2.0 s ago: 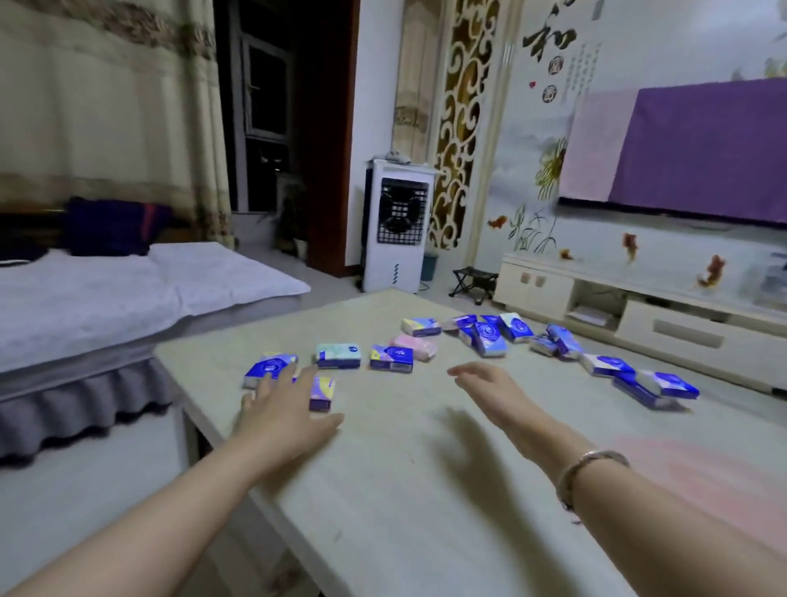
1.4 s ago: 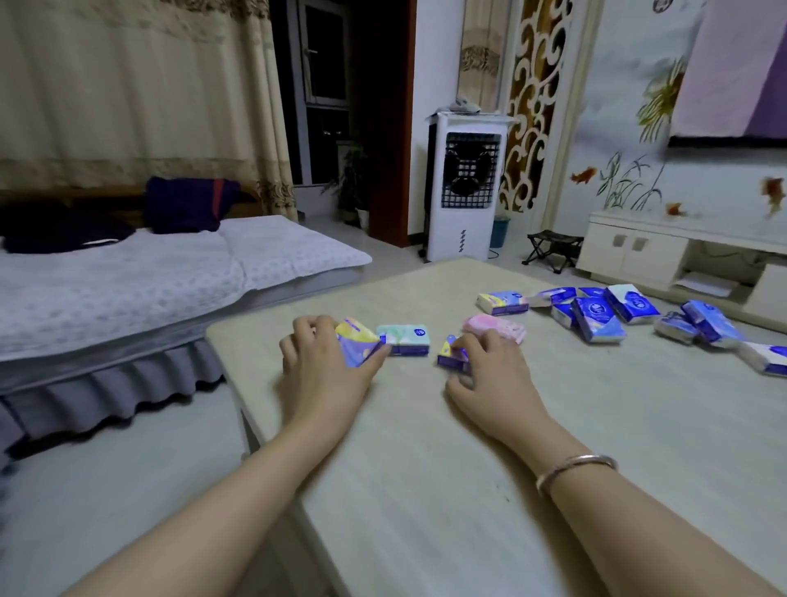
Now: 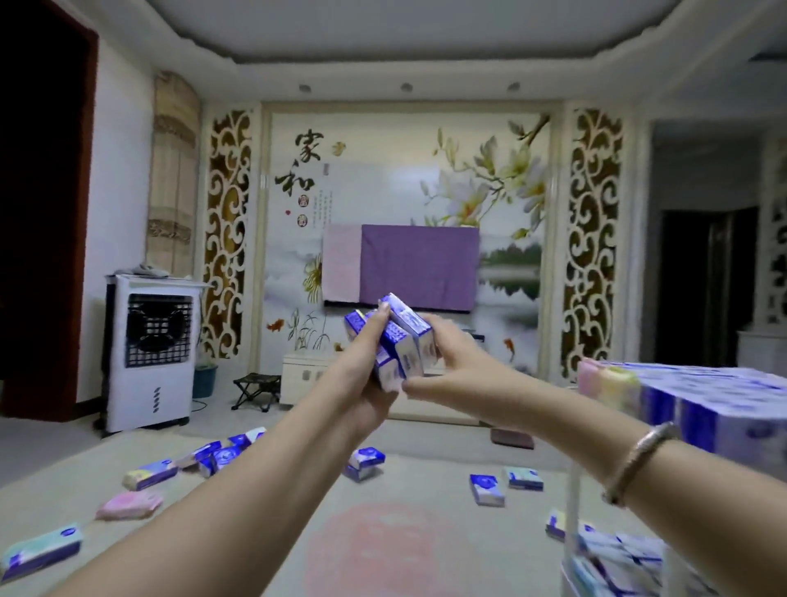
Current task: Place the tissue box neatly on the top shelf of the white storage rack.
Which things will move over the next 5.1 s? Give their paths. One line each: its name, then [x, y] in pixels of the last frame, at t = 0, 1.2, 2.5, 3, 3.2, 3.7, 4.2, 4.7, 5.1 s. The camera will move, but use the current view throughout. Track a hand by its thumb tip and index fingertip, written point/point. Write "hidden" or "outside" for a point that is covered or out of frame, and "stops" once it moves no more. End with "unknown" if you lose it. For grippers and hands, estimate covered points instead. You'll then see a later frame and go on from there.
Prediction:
blue and yellow tissue pack: [412, 327] outside hidden hidden hidden hidden hidden hidden hidden
pair of blue tissue packs: [364, 463] [364, 463] [364, 463] [364, 463] [373, 461] [386, 498] [335, 480] [338, 490] [415, 412]
blue and lilac tissue pack: [487, 490] [487, 490] [487, 490] [487, 490] [485, 484] [435, 500] [360, 482] [388, 507] [444, 406]
left hand: [395, 305]/[420, 321] [785, 380]/[753, 368] [304, 491]/[319, 486] [376, 472]/[360, 440] [384, 478]/[370, 449] [401, 510]/[381, 492] [348, 463]/[343, 465] [351, 467]/[321, 458] [430, 398]/[424, 398]
right hand: [392, 385]/[385, 326] outside/[749, 378] [386, 473]/[382, 462] [455, 491]/[461, 475] [458, 491]/[467, 487] [430, 501]/[437, 478] [359, 480]/[356, 477] [374, 518]/[378, 484] [438, 418]/[432, 396]

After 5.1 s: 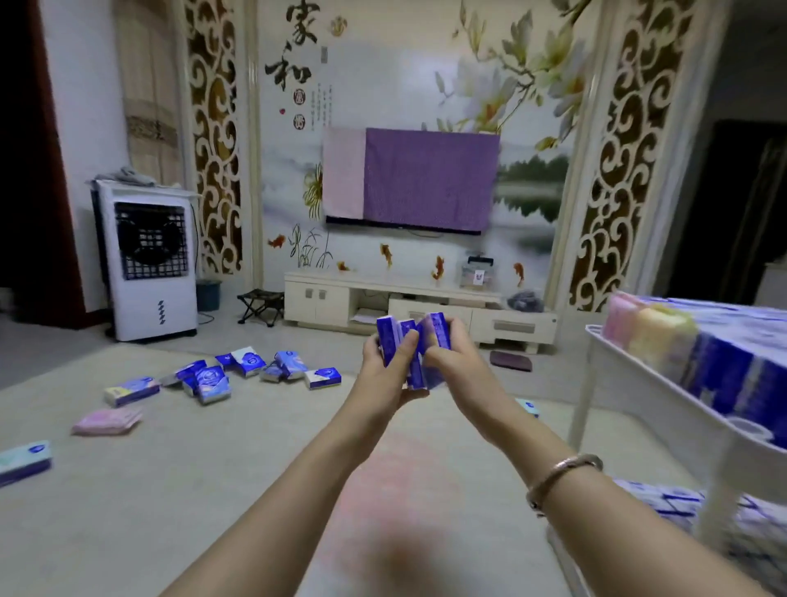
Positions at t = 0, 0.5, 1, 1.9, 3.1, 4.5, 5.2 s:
pair of blue tissue packs: [400, 347] [667, 142] outside outside hidden hidden hidden
blue and lilac tissue pack: [434, 342] [716, 173] outside outside hidden hidden hidden
white and blue tissue pack: [322, 377] [322, 377] [322, 377] [322, 377] [322, 377] [341, 456] [352, 459]
light blue and pink tissue pack: [290, 364] [290, 364] [290, 364] [290, 364] [290, 364] [316, 445] [331, 444]
blue tissue pack with round logo: [211, 384] [211, 384] [211, 384] [211, 384] [211, 384] [261, 395] [284, 397]
left hand: [416, 334]/[411, 332] [628, 135]/[706, 156] outside outside [218, 436]/[239, 426] [260, 407]/[248, 410] [287, 403]/[280, 394]
right hand: [425, 357]/[421, 331] [712, 130]/[680, 128] outside outside [322, 408]/[312, 387] [312, 459]/[321, 431] [331, 457]/[347, 426]

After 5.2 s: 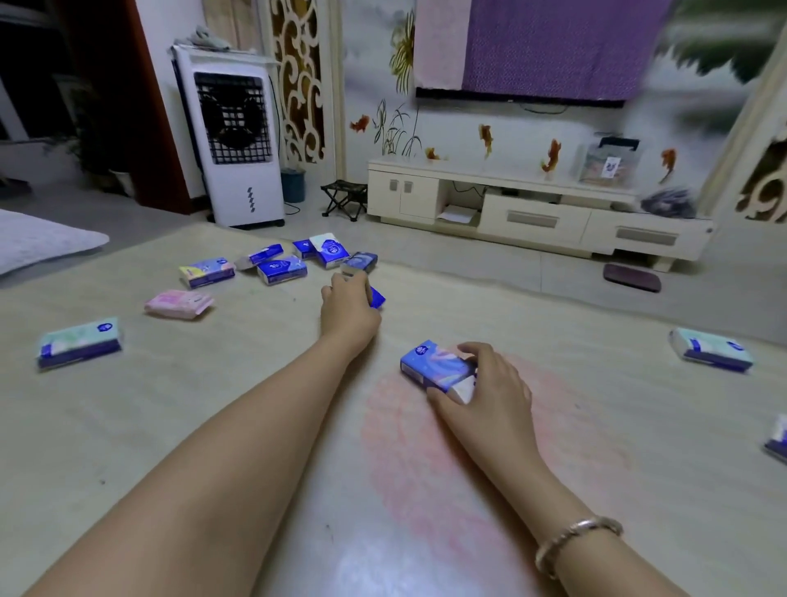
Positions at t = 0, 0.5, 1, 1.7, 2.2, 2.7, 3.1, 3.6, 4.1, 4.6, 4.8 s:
white and blue tissue pack: [462, 389] [561, 381] hidden hidden hidden hidden hidden hidden hidden hidden hidden
light blue and pink tissue pack: [435, 367] [515, 268] hidden hidden hidden hidden hidden hidden hidden hidden hidden
blue tissue pack with round logo: [371, 295] [471, 298] hidden hidden hidden hidden hidden hidden hidden hidden hidden
left hand: [375, 304]/[367, 292] [490, 255]/[499, 240] unknown
right hand: [435, 384]/[457, 346] [526, 296]/[522, 296] unknown

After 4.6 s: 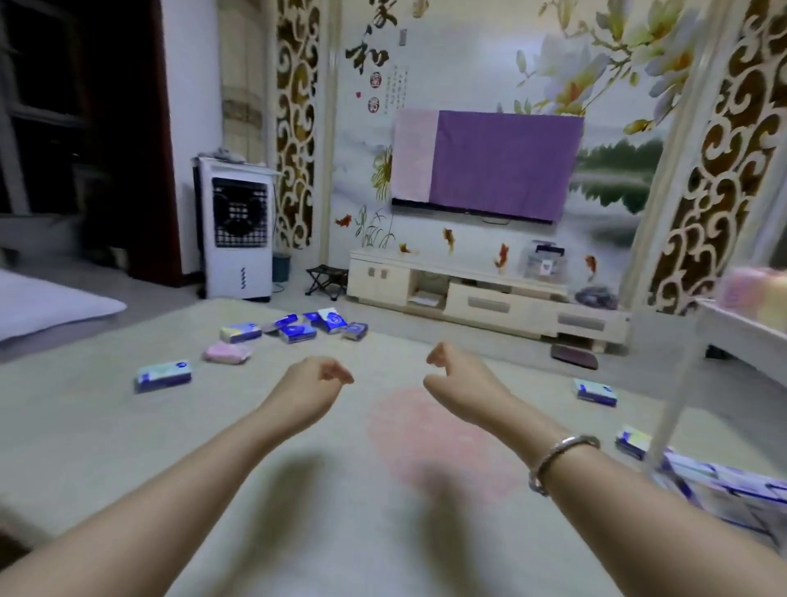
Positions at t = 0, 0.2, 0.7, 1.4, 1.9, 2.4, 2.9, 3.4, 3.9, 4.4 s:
pair of blue and purple tissue packs: [293, 329] [293, 329] [300, 325] [314, 339] [364, 418] [395, 431] [392, 418] [712, 266] outside outside
blue and mint tissue pack: [331, 320] [331, 320] [331, 320] [350, 355] [426, 419] [453, 450] [470, 437] outside outside outside
dark blue tissue pack: [354, 331] [354, 331] [348, 328] [395, 377] [450, 434] [476, 471] [497, 467] [528, 486] stops
left hand: [329, 381]/[356, 381] [304, 386]/[324, 379] [309, 334]/[298, 308] [325, 348]/[314, 333] [373, 439]/[363, 409] [401, 449]/[384, 419] [404, 438]/[379, 398] [765, 249]/[713, 236] outside outside
right hand: [432, 377]/[428, 356] [393, 385]/[391, 369] [339, 337]/[342, 317] [353, 360]/[350, 344] [425, 437]/[433, 403] [456, 467]/[469, 434] [470, 460]/[486, 421] outside outside outside

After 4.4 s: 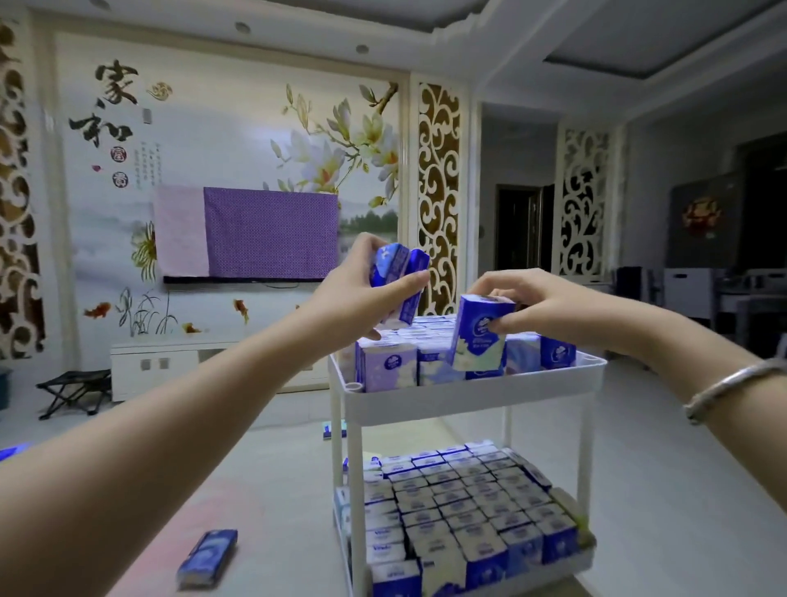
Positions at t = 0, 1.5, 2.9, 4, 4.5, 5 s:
pair of blue and purple tissue packs: [398, 282] [476, 309] hidden hidden hidden hidden
dark blue tissue pack: [208, 558] hidden hidden [173, 566] [205, 534] [316, 557]
left hand: [428, 267]/[401, 253] [496, 329]/[475, 298] [511, 348]/[516, 334] [61, 582]/[100, 557] [235, 545]/[232, 508] [323, 550]/[329, 508]
right hand: [484, 327]/[468, 313] [543, 325]/[523, 311] [569, 343]/[550, 328] [175, 576]/[192, 527] [208, 503]/[229, 534] [372, 553]/[342, 579]

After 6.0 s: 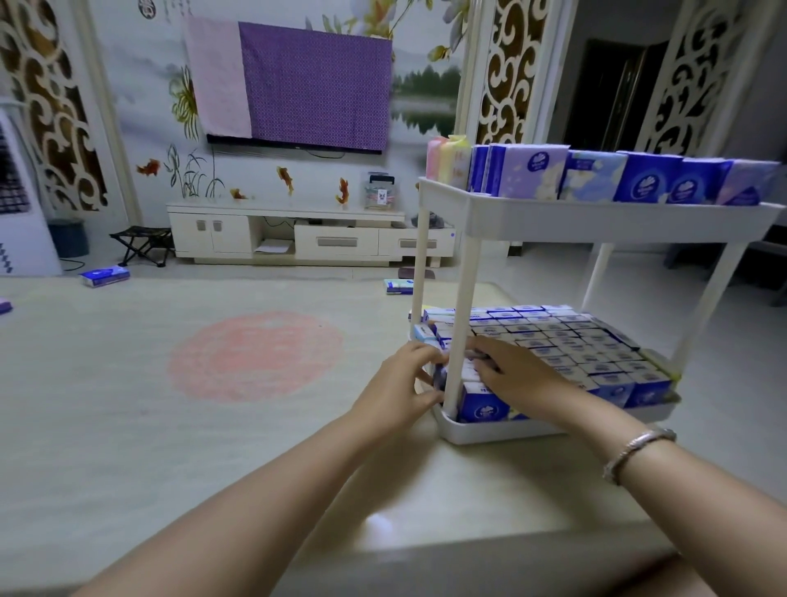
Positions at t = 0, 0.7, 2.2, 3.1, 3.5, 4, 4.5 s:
mint green tissue pack: [398, 287] [398, 287] [376, 283] [326, 27] [655, 18] [644, 107] [745, 93]
yellow and white tissue pack: hidden hidden hidden [412, 29] [733, 123] [685, 181] [690, 182]
left hand: [441, 391]/[450, 367] [309, 331]/[336, 313] [281, 309]/[296, 294] [380, 16]/outside outside [690, 90]/[641, 68] [741, 94]/[731, 36]
right hand: [473, 357]/[453, 345] [368, 347]/[358, 351] [370, 279]/[382, 282] outside/[408, 10] [740, 97]/[734, 90] [687, 180]/[682, 171] [771, 73]/[743, 79]

